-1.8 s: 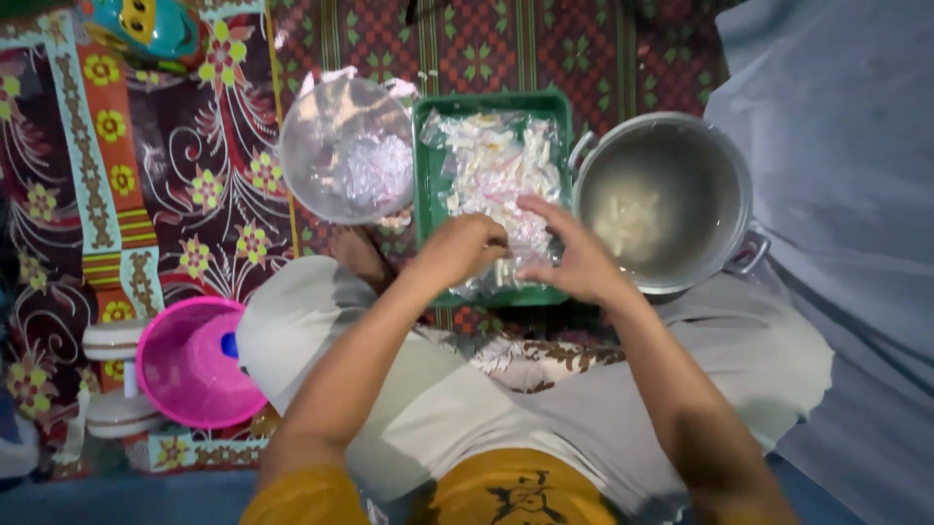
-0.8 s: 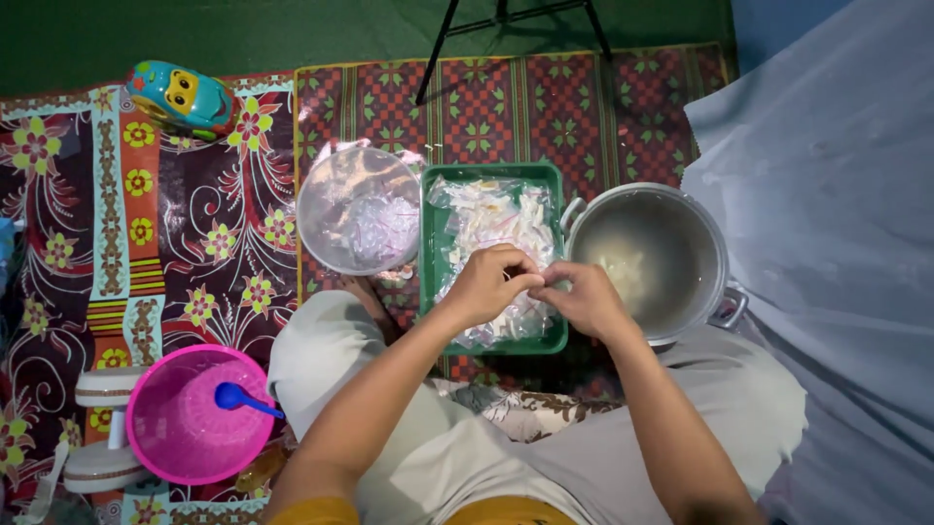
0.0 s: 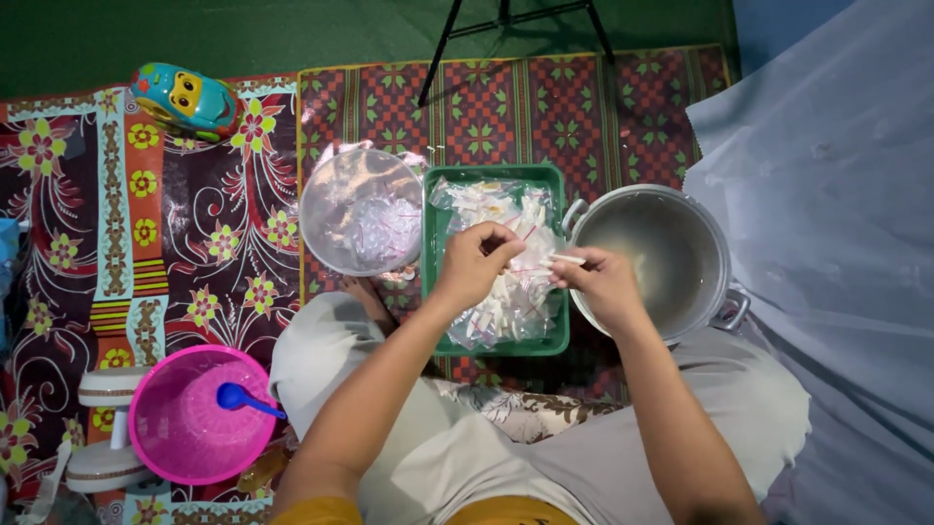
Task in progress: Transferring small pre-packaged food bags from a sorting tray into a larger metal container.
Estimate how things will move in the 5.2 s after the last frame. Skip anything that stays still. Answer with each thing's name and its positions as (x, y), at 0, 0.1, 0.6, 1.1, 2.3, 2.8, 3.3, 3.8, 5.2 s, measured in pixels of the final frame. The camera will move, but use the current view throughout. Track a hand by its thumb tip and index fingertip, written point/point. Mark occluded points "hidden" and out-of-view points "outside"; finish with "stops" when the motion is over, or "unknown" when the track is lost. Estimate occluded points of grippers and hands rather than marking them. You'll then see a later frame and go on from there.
small clear zip bag of white food strips: (539, 257) (543, 251) (534, 286) (538, 285) (563, 263) (659, 263) (653, 272) (656, 264) (564, 282)
left hand: (521, 245)/(517, 245) (520, 246)/(521, 245) (539, 290)/(534, 284) (538, 281)/(530, 286) (537, 270)/(528, 258) (526, 265)/(524, 256) (525, 268)/(523, 259) (525, 268)/(524, 260) (558, 294)/(546, 267)
right hand: (558, 268)/(560, 257) (562, 261)/(561, 254) (536, 281)/(547, 265) (542, 275)/(549, 268) (586, 256)/(586, 250) (670, 261)/(673, 256) (671, 264)/(670, 255) (662, 265)/(668, 265) (574, 292)/(579, 283)

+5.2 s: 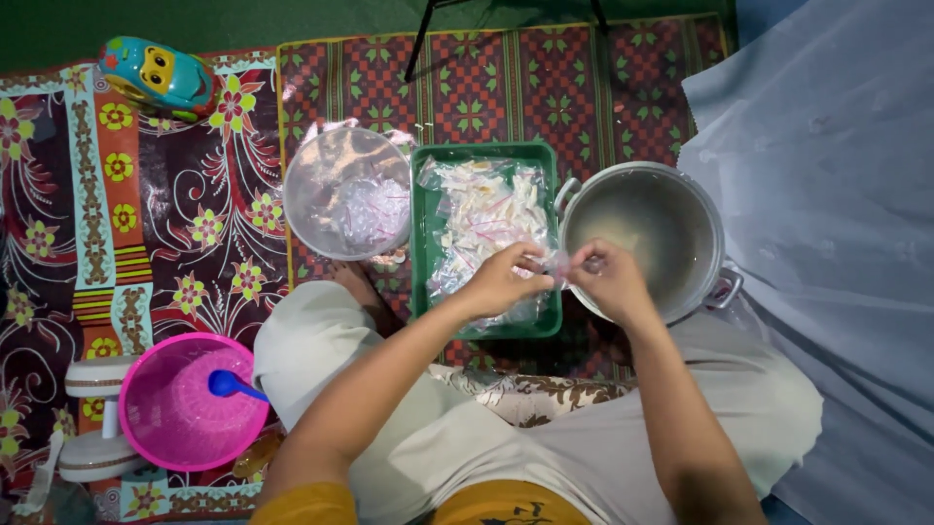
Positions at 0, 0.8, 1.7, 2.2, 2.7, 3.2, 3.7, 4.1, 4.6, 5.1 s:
small clear zip bag of white food strips: (556, 267) (384, 206) hidden hidden hidden hidden hidden hidden hidden hidden
small clear zip bag of white food strips: hidden hidden hidden (521, 268) (516, 278) (517, 280) (521, 273) (518, 278) (531, 263) (643, 248)
left hand: (550, 280)/(538, 252) (404, 205)/(402, 200) (464, 263)/(465, 269) (521, 272)/(517, 265) (507, 268)/(502, 270) (511, 278)/(515, 278) (510, 267)/(502, 277) (508, 271)/(509, 262) (505, 268)/(505, 257) (477, 296)/(486, 289)
right hand: (566, 276)/(572, 267) (571, 254)/(581, 246) (550, 265)/(557, 254) (520, 279)/(524, 276) (518, 295)/(519, 283) (517, 272)/(529, 263) (530, 272)/(535, 268) (527, 283)/(528, 276) (549, 262)/(554, 252) (658, 247)/(668, 244)

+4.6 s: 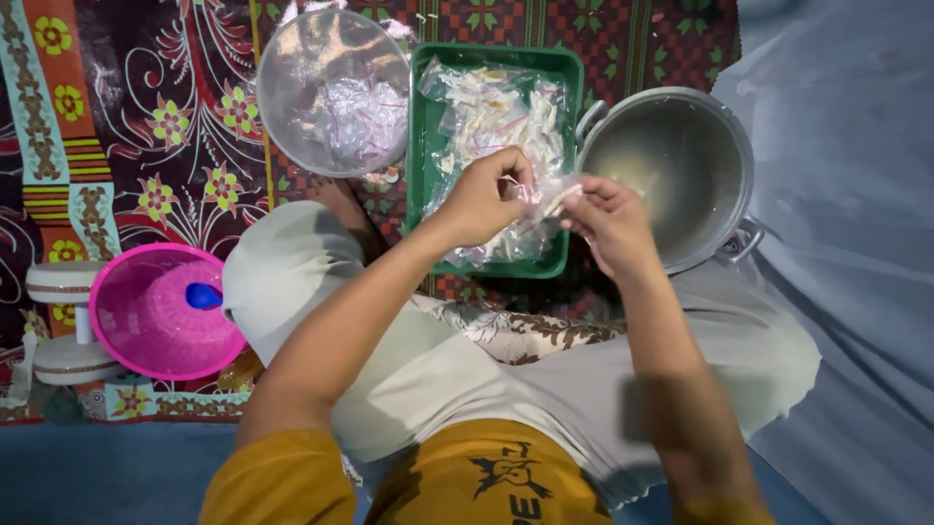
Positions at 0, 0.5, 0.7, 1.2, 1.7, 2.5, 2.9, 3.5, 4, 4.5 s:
small clear zip bag of white food strips: (552, 198) (676, 190) (680, 201) (662, 186) (564, 217) (386, 120) hidden hidden hidden hidden
left hand: (523, 203)/(525, 190) (485, 229)/(495, 222) (485, 227)/(495, 219) (486, 227)/(494, 220) (558, 221)/(557, 209) (421, 131)/(393, 103) (460, 230)/(475, 208) (457, 217)/(465, 206) (460, 217)/(467, 215) (456, 214)/(463, 207)
right hand: (571, 199)/(578, 188) (695, 191)/(706, 189) (704, 206)/(704, 196) (687, 195)/(698, 181) (571, 224)/(581, 213) (589, 198)/(589, 189) (587, 198)/(592, 190) (582, 203)/(586, 192) (578, 204)/(583, 191) (570, 206)/(576, 193)

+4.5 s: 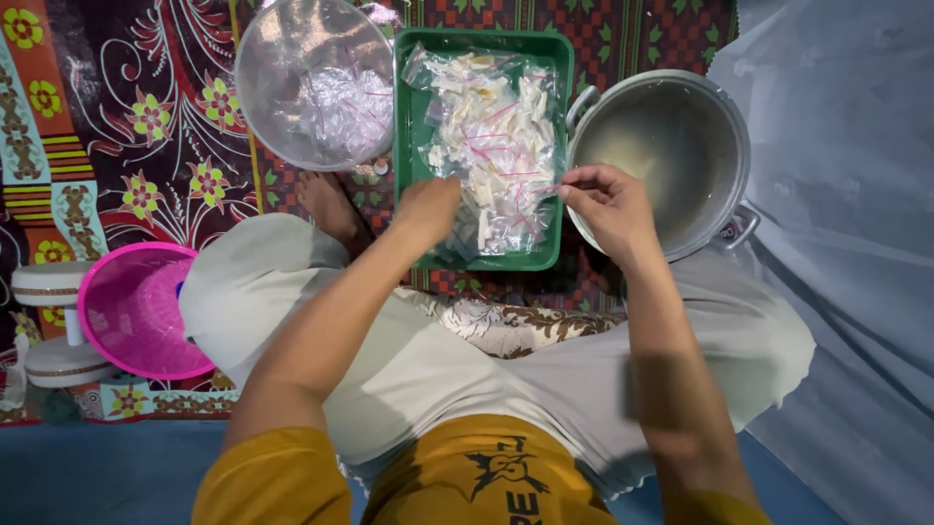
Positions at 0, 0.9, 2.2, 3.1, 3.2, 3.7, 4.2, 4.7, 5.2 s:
small clear zip bag of white food strips: hidden (529, 181) (521, 204) (523, 195) (523, 194) (521, 200) (522, 186) (531, 184) (666, 167)
left hand: (443, 202)/(450, 194) (507, 187)/(507, 181) (524, 223)/(515, 213) (518, 202)/(505, 213) (519, 201)/(507, 214) (507, 217)/(510, 192) (501, 190)/(507, 183) (508, 195)/(510, 178) (472, 246)/(485, 221)
right hand: (560, 193)/(566, 178) (531, 199)/(538, 164) (523, 204)/(531, 199) (517, 202)/(527, 196) (517, 201)/(526, 196) (528, 218)/(531, 206) (540, 177)/(545, 158) (549, 184)/(563, 169) (693, 177)/(696, 166)

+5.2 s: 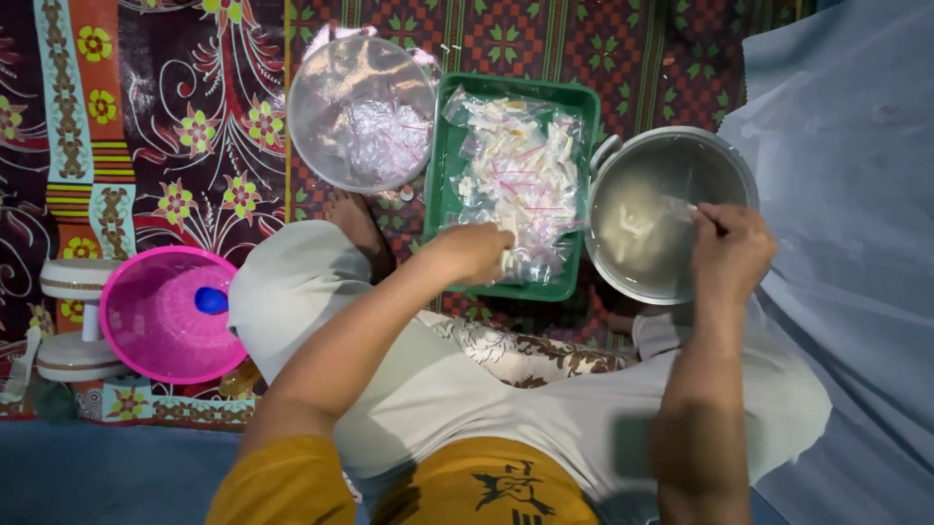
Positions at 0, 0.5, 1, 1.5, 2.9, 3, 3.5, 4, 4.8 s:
small clear zip bag of white food strips: (677, 210) (680, 232) (685, 231) (677, 209) (388, 150) hidden hidden hidden hidden
small clear zip bag of white food strips: hidden hidden hidden hidden hidden hidden hidden (539, 244) (594, 222)
left hand: (490, 272)/(503, 249) (486, 272)/(487, 250) (485, 273)/(485, 247) (480, 266)/(486, 240) (355, 136)/(372, 141) (359, 135)/(375, 114) (489, 263)/(507, 239) (510, 263)/(534, 234) (561, 231)/(560, 222)
right hand: (702, 221)/(705, 211) (708, 228)/(708, 214) (704, 230)/(707, 220) (690, 219)/(699, 214) (563, 278)/(559, 248) (564, 277)/(560, 249) (562, 277)/(559, 247) (558, 262)/(567, 205) (580, 227)/(594, 213)

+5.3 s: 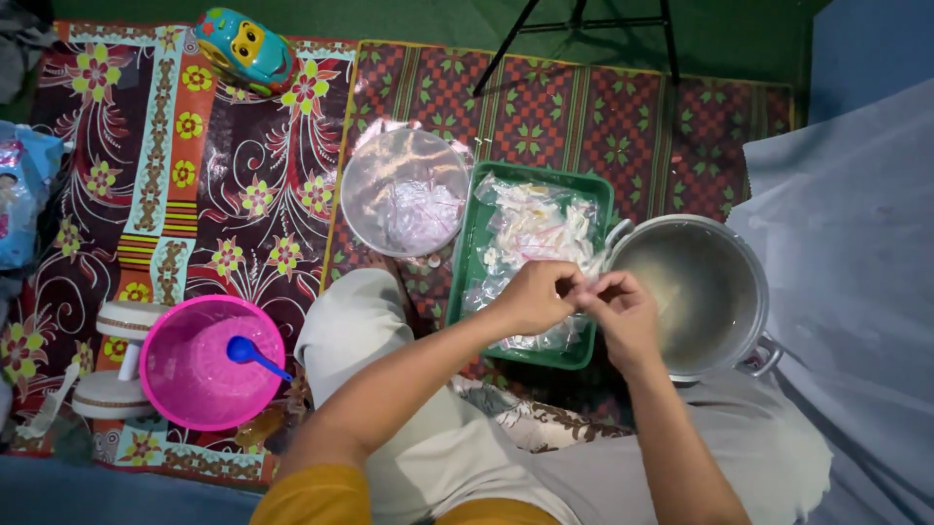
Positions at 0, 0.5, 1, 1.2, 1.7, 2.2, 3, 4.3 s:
small clear zip bag of white food strips: (587, 295) (582, 299) (574, 293) (582, 281) (595, 275) (685, 293) (699, 291) (597, 310)
left hand: (583, 301)/(580, 298) (576, 291)/(565, 300) (558, 291)/(565, 282) (563, 285)/(567, 282) (558, 271)/(562, 258) (514, 310)/(525, 302) (512, 311)/(522, 295) (591, 312)/(584, 258)
right hand: (573, 297)/(595, 289) (587, 292)/(596, 289) (579, 303)/(583, 299) (591, 283)/(608, 253) (618, 272)/(627, 263) (695, 292)/(701, 292) (705, 294)/(708, 297) (602, 310)/(604, 299)

